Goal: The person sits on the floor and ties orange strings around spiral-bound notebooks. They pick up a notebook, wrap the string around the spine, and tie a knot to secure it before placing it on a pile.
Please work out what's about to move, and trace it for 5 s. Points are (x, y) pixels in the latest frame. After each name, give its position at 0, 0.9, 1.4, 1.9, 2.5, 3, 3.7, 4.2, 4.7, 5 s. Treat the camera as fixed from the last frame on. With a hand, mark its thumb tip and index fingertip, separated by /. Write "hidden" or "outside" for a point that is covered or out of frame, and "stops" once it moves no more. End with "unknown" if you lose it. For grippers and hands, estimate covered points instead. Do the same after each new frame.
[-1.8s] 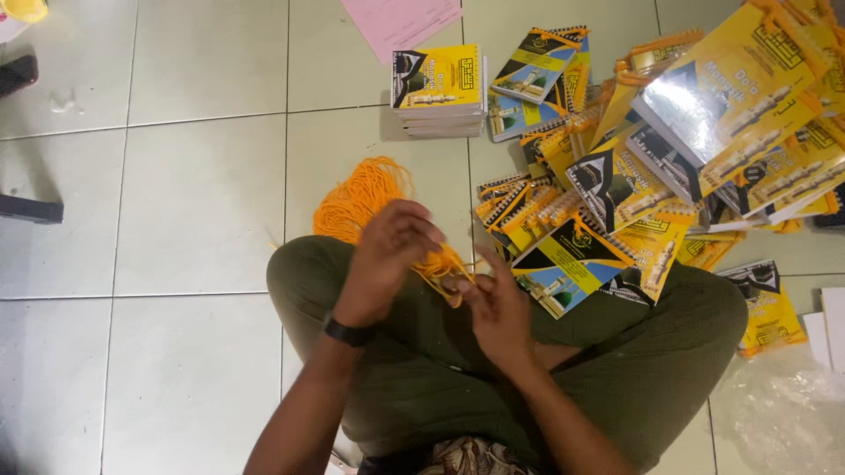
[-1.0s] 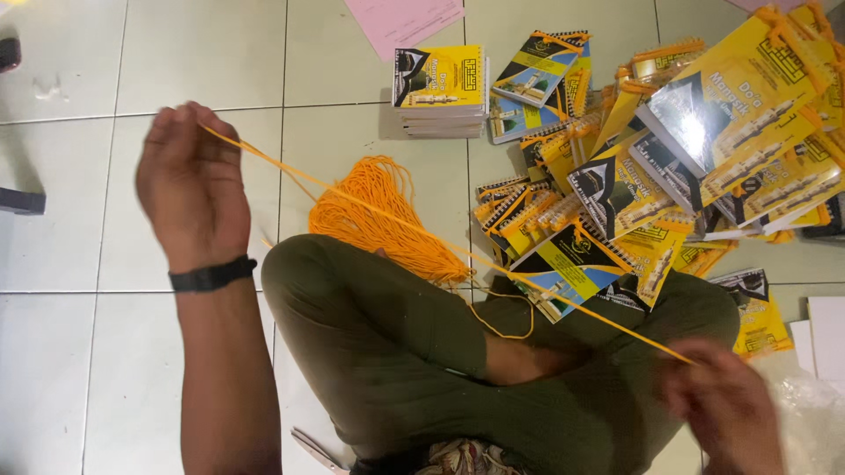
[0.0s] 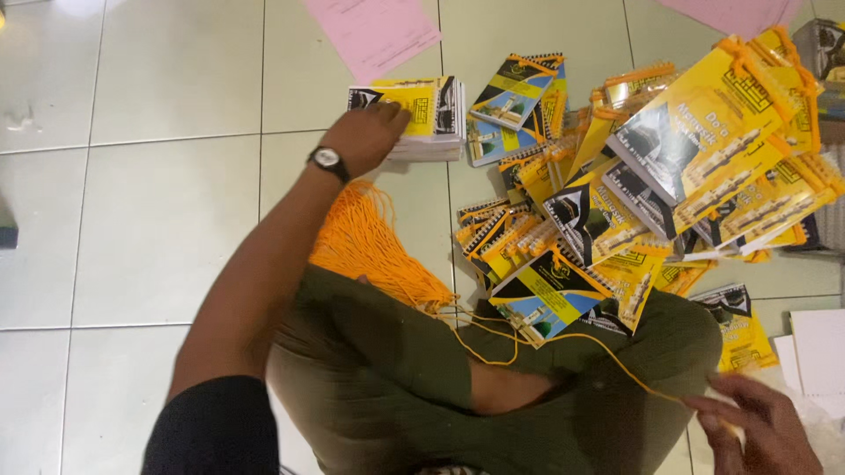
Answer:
small spiral notebook with yellow and blue-black covers: (396, 108) (443, 392) (438, 400) (430, 391) (442, 385) (443, 391) (423, 391) (374, 400) (333, 406) (316, 411)
orange string: (601, 346) (488, 360) (484, 356) (492, 364) (495, 366) (497, 370) (469, 353) (427, 366) (386, 363) (420, 379)
left hand: (392, 136)/(405, 115) (419, 382)/(402, 333) (420, 385)/(417, 331) (418, 378)/(430, 347) (416, 386)/(405, 334) (421, 388)/(416, 344) (419, 380)/(426, 322) (375, 337)/(392, 329) (197, 271)/(222, 255) (337, 278)/(363, 283)
right hand: (707, 416)/(703, 426) (514, 366)/(510, 355) (509, 383)/(491, 342) (523, 374)/(544, 319) (524, 381)/(513, 355) (528, 393)/(522, 342) (478, 392)/(492, 333) (443, 383)/(439, 348) (515, 393)/(498, 355) (584, 325)/(565, 299)

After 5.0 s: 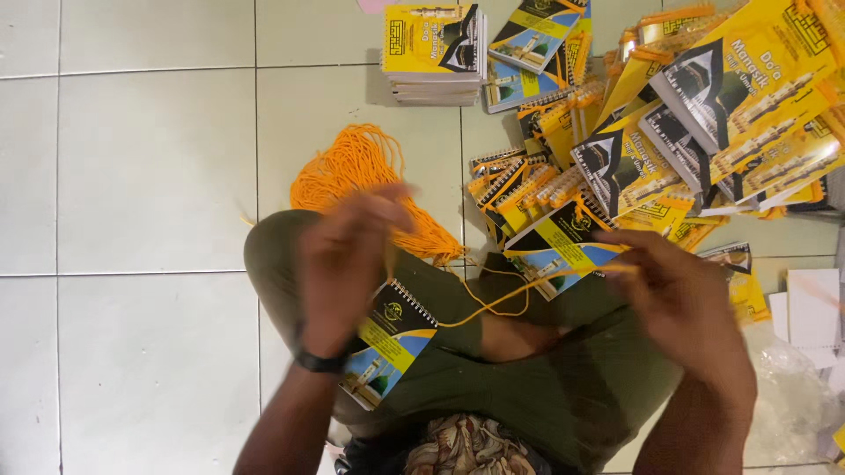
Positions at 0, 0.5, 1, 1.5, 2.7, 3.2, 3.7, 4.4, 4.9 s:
small spiral notebook with yellow and blue-black covers: (387, 343) (335, 340) stops
orange string: (456, 322) (494, 280) (487, 280) (468, 289) (474, 295) (486, 300) (486, 299) (468, 309) (477, 295)
left hand: (375, 213)/(405, 219) (477, 285)/(478, 279) (441, 289)/(452, 293) (437, 273)/(446, 273) (469, 292)/(478, 299) (478, 303)/(486, 310) (482, 306)/(479, 291) (470, 308)/(430, 330) (466, 295)/(471, 290)
right hand: (617, 272)/(599, 246) (505, 263)/(497, 224) (559, 263)/(558, 256) (499, 288)/(496, 291) (487, 323)/(490, 331) (502, 313)/(490, 288) (497, 291)/(498, 298) (481, 312)/(467, 311) (488, 285)/(483, 287)

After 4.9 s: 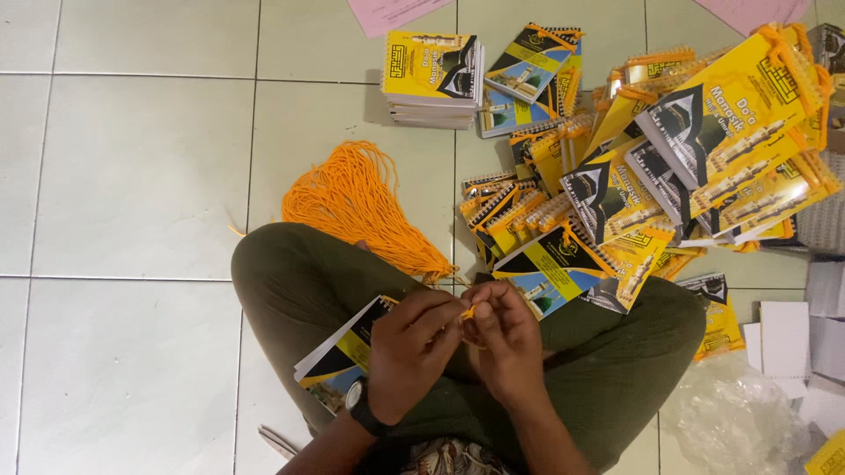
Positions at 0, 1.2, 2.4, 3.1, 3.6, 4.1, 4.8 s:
small spiral notebook with yellow and blue-black covers: (341, 356) (341, 356) (341, 356) (341, 356) (341, 356) (377, 365) (398, 420)
orange string: (469, 314) (464, 310) (443, 314) (444, 336) (444, 333) (498, 307) (566, 346)
left hand: (458, 313)/(463, 308) (450, 327)/(457, 311) (441, 342)/(431, 342) (439, 378)/(438, 369) (426, 344)/(414, 353) (389, 324)/(368, 293) (376, 336)/(392, 303)
right hand: (480, 304)/(474, 306) (470, 311)/(461, 314) (453, 331)/(446, 343) (457, 356)/(465, 377) (454, 357)/(452, 365) (677, 315)/(677, 308) (690, 299)/(681, 316)

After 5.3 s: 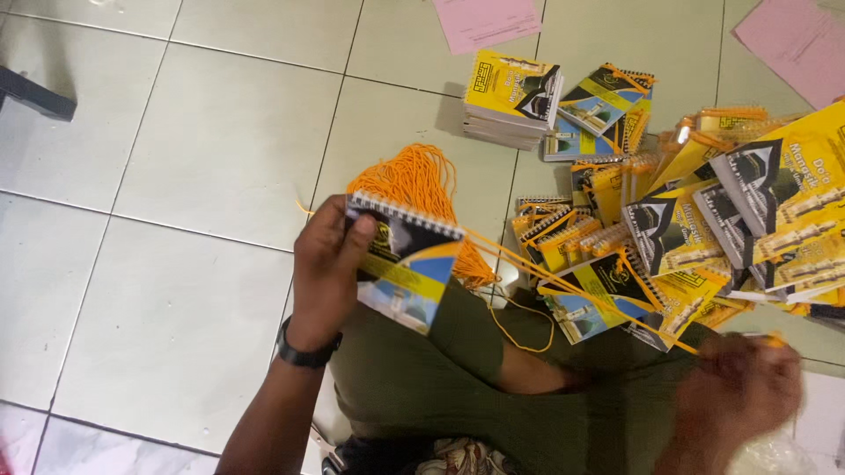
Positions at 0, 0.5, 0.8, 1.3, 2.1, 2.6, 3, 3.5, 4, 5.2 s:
small spiral notebook with yellow and blue-black covers: (400, 264) (453, 248) (562, 354) (555, 312) (472, 345) (396, 360) (388, 393) (441, 436) (464, 334) (472, 285)
orange string: (588, 298) (632, 348) (666, 319) (551, 299) (469, 363) (534, 329) (556, 346) (527, 279) (585, 300) (487, 280)
left hand: (372, 219)/(376, 215) (443, 215)/(433, 212) (585, 383)/(569, 375) (482, 308)/(489, 288) (440, 308)/(457, 314) (417, 344)/(407, 348) (417, 386)/(419, 381) (468, 454)/(474, 449) (483, 288)/(456, 300) (443, 260)/(450, 263)
right hand: (763, 342)/(747, 366) outside (761, 224)/(741, 202) (666, 290)/(660, 296) (436, 332)/(419, 312) (642, 281)/(615, 284) (748, 186)/(730, 174) (597, 127)/(583, 122) (744, 297)/(731, 291) (534, 319)/(530, 304)

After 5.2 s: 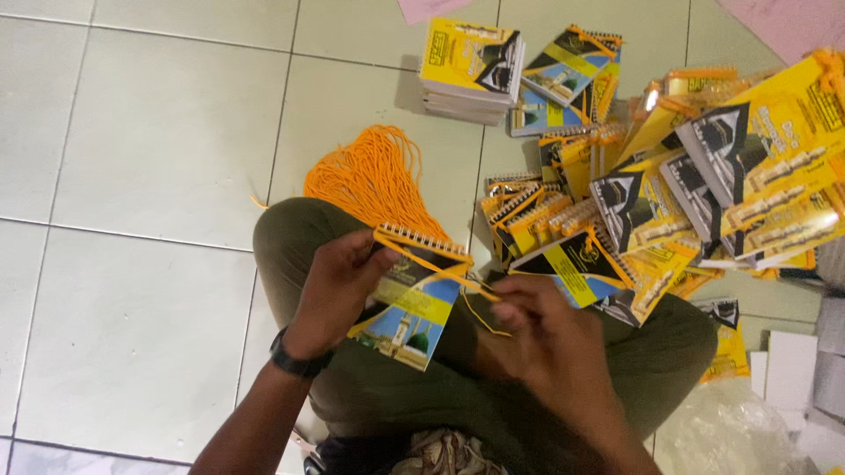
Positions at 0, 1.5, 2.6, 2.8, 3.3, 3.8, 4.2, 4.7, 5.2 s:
small spiral notebook with yellow and blue-black covers: (412, 296) (472, 340) (459, 342) (459, 327) (458, 319) (480, 300) (484, 302) (707, 328) (735, 300)
orange string: (449, 273) (468, 307) (460, 291) (463, 286) (459, 285) (456, 286) (454, 280) (723, 284) (755, 271)
left hand: (401, 254)/(410, 256) (452, 300)/(475, 289) (440, 288)/(450, 275) (441, 280)/(447, 268) (440, 283)/(449, 268) (456, 289)/(462, 265) (455, 287)/(456, 262) (450, 252)/(455, 255) (475, 306)/(467, 316)
right hand: (499, 312)/(495, 295) (467, 315)/(468, 303) (462, 302)/(458, 297) (459, 308)/(459, 291) (460, 306)/(449, 298) (452, 315)/(455, 307) (445, 336)/(443, 333) (680, 338)/(738, 340) (728, 312)/(751, 303)

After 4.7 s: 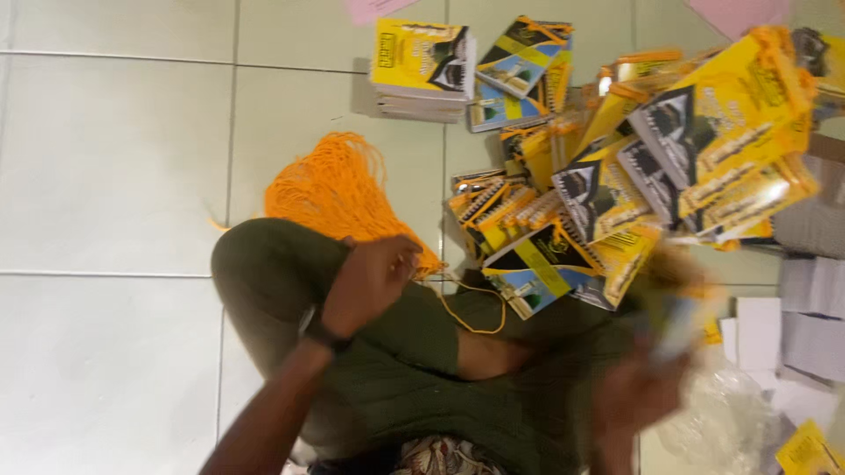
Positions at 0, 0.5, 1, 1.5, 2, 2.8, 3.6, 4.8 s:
small spiral notebook with yellow and blue-black covers: (676, 306) (700, 274) (709, 298) stops
orange string: (687, 261) (715, 243) (725, 266) stops
orange string: (478, 326) (481, 321) (454, 279) (376, 259) (283, 218) (192, 200) stops
orange string: hidden hidden hidden hidden hidden hidden (477, 243) (568, 313)
bundle of orange strings: (339, 198) (339, 198) (339, 198) (392, 217) (385, 212) (354, 203) (369, 206) (390, 190)
left hand: (418, 260)/(424, 261) (453, 307)/(446, 318) (380, 252)/(390, 249) (239, 225)/(253, 204) (106, 167)/(140, 135) (283, 200)/(282, 192) (372, 227)/(370, 230) (473, 208)/(470, 207)
right hand: (651, 321)/(705, 317) (694, 287)/(714, 276) (535, 310)/(519, 310) (521, 304)/(523, 333) (459, 294)/(456, 291) (400, 180)/(408, 183) (541, 246)/(528, 256) (500, 257)/(494, 251)

